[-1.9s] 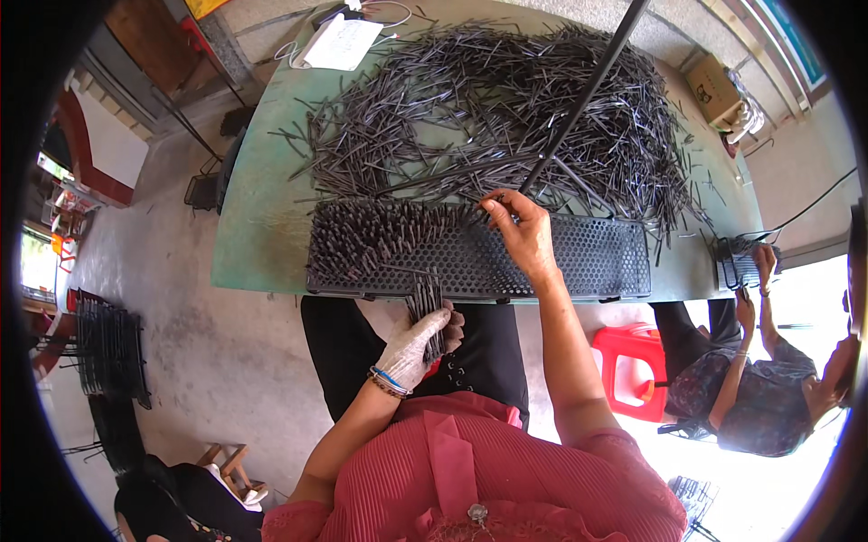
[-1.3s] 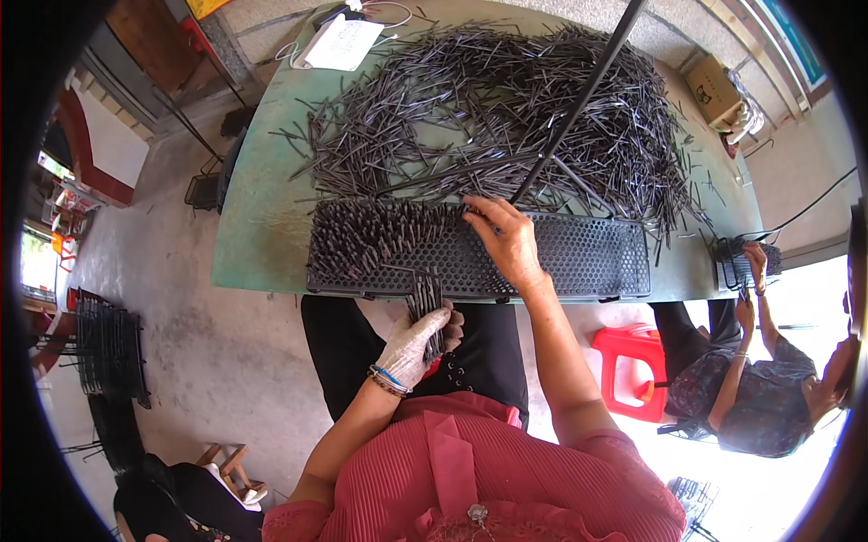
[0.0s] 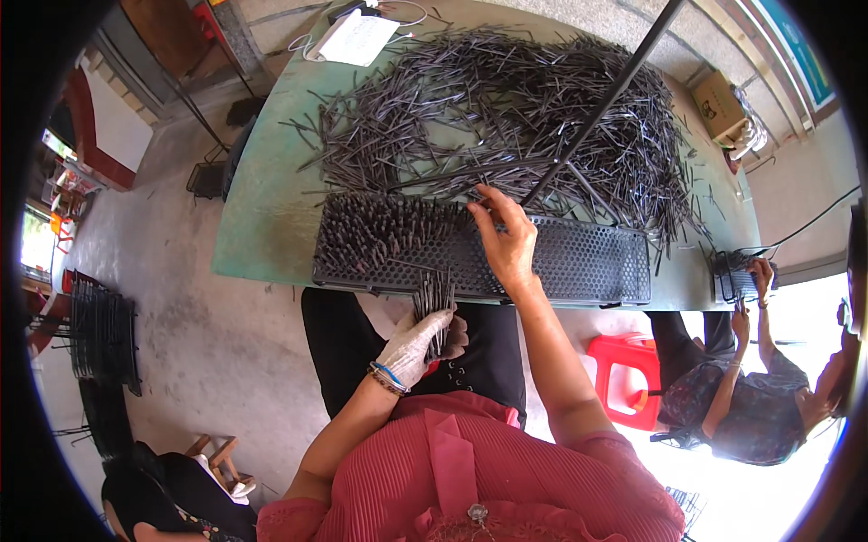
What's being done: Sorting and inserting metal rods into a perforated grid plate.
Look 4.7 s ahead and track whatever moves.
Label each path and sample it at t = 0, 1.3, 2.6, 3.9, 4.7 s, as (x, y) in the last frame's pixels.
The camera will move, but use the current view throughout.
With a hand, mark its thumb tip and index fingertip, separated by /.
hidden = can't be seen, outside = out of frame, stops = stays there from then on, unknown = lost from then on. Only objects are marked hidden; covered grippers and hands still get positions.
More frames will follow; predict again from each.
bundle of dark metal rods: (435, 309) (401, 316) (424, 305) stops
small bunch of dark metal rods: hidden (399, 275) (473, 213) hidden hidden
left hand: (447, 314)/(452, 312) (412, 328)/(420, 326) (438, 312)/(446, 310) (439, 311)/(450, 311) (437, 312)/(442, 310)
right hand: (472, 208)/(480, 188) (432, 297)/(418, 279) (479, 220)/(482, 194) (448, 281)/(451, 268) (454, 276)/(457, 257)

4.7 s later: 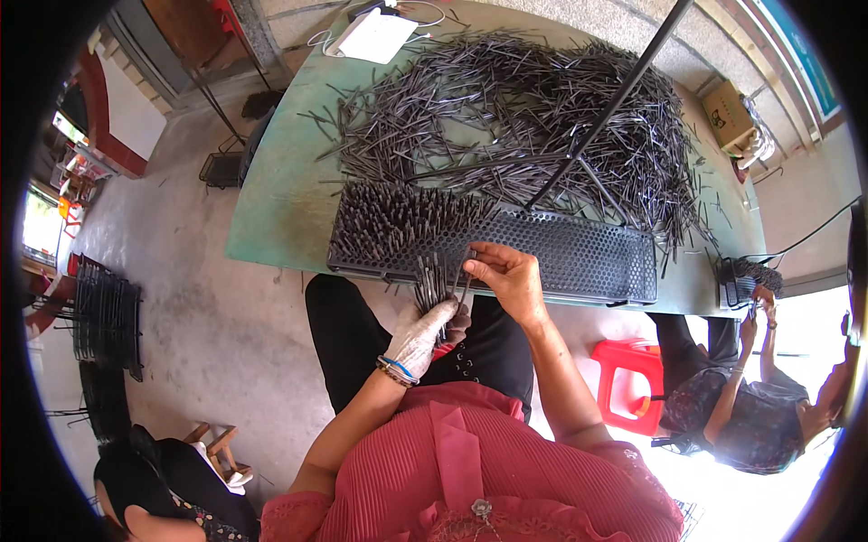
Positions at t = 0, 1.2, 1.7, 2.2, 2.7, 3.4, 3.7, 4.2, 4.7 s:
small bunch of dark metal rods: (467, 278) (490, 209) (485, 213) (477, 211) hidden hidden hidden hidden hidden
small bunch of dark metal rods: hidden hidden hidden hidden (459, 275) (500, 239) (503, 216) (499, 200) (497, 206)
right hand: (468, 267)/(470, 249) (499, 207)/(502, 198) (492, 220)/(493, 201) (487, 221)/(483, 204) (459, 274)/(461, 265) (507, 219)/(510, 214) (512, 199)/(519, 196) (505, 199)/(515, 195) (500, 207)/(512, 201)

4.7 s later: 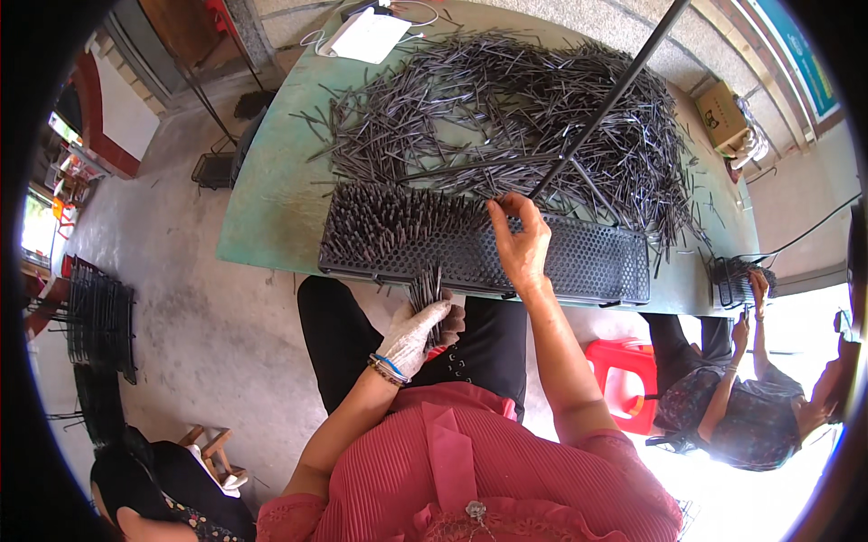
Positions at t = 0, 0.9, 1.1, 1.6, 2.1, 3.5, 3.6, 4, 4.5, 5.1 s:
small bunch of dark metal rods: (488, 206) (478, 210) (477, 209) (454, 205) (458, 207) hidden hidden hidden hidden hidden
right hand: (491, 207)/(503, 201) (483, 214)/(490, 202) (483, 215)/(491, 201) (460, 213)/(468, 184) (462, 215)/(468, 193) (487, 205)/(489, 197) (486, 206)/(487, 198) (478, 221)/(483, 204) stops

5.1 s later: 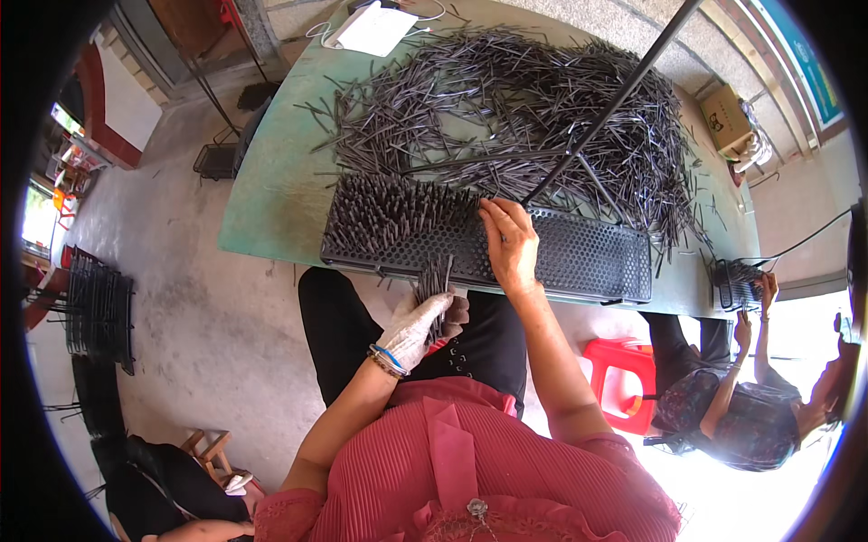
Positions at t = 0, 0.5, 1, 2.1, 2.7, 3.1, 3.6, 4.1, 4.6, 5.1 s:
small bunch of dark metal rods: hidden hidden hidden hidden (454, 273) (472, 215) (461, 214) (460, 214) (456, 219) hidden
right hand: (480, 217)/(483, 203) (454, 260)/(455, 254) (456, 257)/(452, 251) (448, 219)/(444, 201) (454, 259)/(458, 264) (483, 210)/(484, 200) (470, 218)/(470, 207) (467, 223)/(466, 210) (465, 233)/(458, 214) (449, 262)/(453, 268)

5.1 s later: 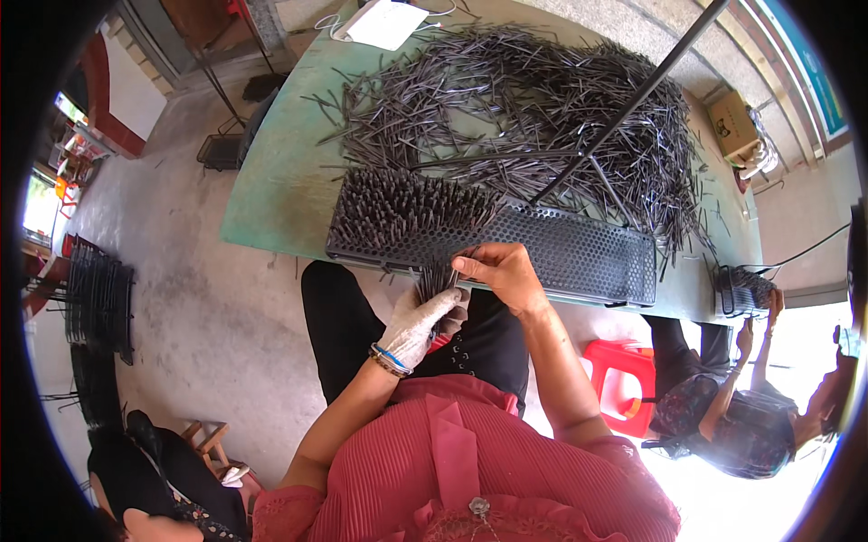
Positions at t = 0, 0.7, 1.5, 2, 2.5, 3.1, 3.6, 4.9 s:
bundle of dark metal rods: (434, 290) (415, 287) (424, 288) (425, 288) (427, 288) stops
small bunch of dark metal rods: (454, 275) (465, 241) (458, 204) (447, 212) (458, 202) (462, 207) (461, 209) (447, 222)
left hand: (453, 293)/(457, 289) (427, 277)/(436, 277) (438, 285)/(444, 289) (438, 285)/(445, 286) (436, 286)/(446, 284) (442, 291)/(448, 290) stops
right hand: (456, 260)/(459, 266) (476, 215)/(477, 216) (462, 206)/(468, 197) (449, 215)/(454, 203) (460, 208)/(468, 186) (462, 214)/(474, 189) (462, 216)/(470, 191) (455, 234)/(446, 218)

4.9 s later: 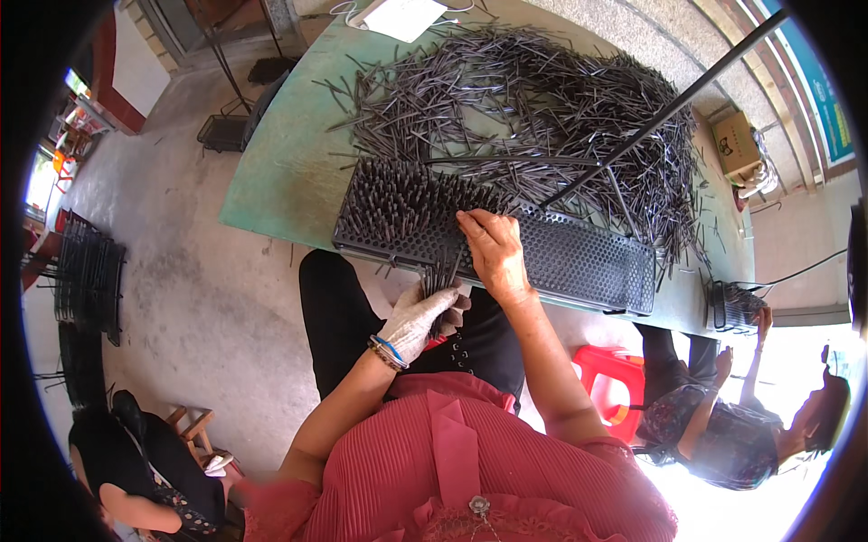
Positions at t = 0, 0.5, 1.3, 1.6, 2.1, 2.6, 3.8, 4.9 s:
small bunch of dark metal rods: hidden (467, 254) (442, 211) (444, 211) (447, 210) (448, 209) hidden hidden
small bunch of dark metal rods: hidden hidden hidden hidden hidden hidden (448, 260) (469, 210)
right hand: (467, 232)/(460, 215) (460, 254)/(465, 261) (445, 218)/(453, 200) (447, 220)/(459, 196) (448, 219)/(464, 189) (451, 216)/(462, 185) (453, 255)/(459, 244) (473, 211)/(476, 200)

